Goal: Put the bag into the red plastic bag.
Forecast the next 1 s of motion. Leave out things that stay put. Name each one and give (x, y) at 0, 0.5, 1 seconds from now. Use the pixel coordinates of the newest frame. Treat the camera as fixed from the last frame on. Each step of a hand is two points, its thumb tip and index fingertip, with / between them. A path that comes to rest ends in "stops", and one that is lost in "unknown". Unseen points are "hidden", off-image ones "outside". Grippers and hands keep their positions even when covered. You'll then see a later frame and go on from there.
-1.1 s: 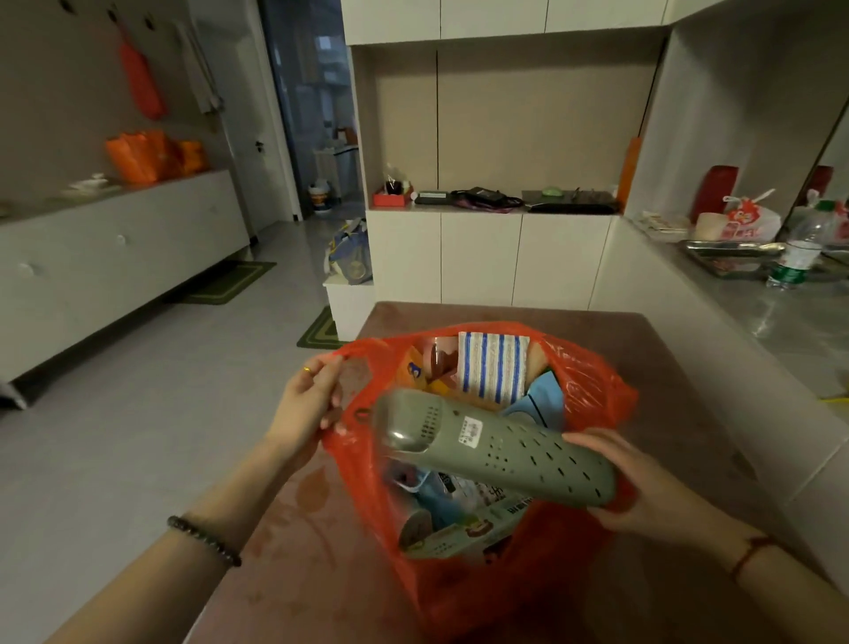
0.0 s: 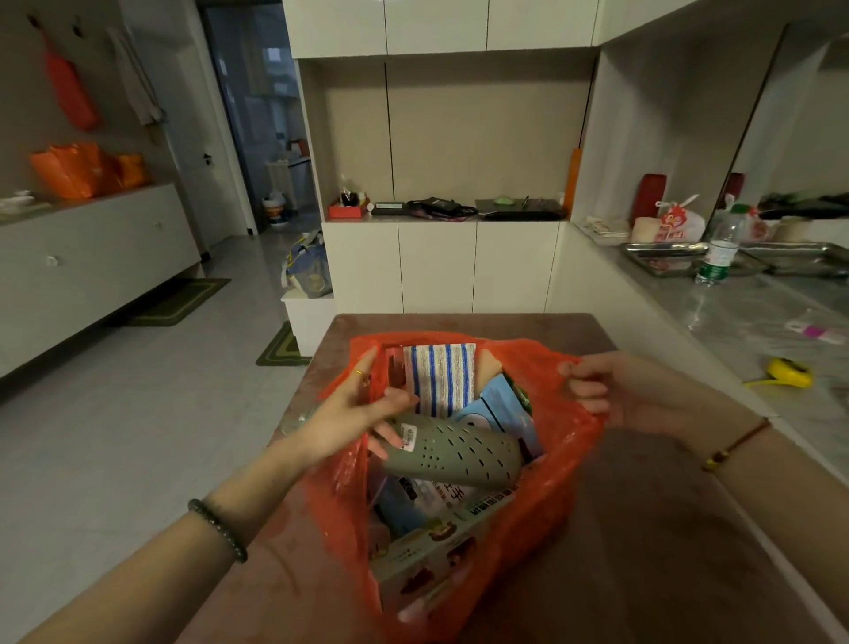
green perforated plastic case: (435, 449) (411, 372) hidden
red plastic bag: (451, 485) (442, 397) (437, 393)
left hand: (407, 400)/(377, 336) (343, 171)/(354, 187) (343, 201)/(338, 209)
right hand: (568, 374)/(568, 375) (564, 190)/(550, 180) (547, 195)/(542, 185)

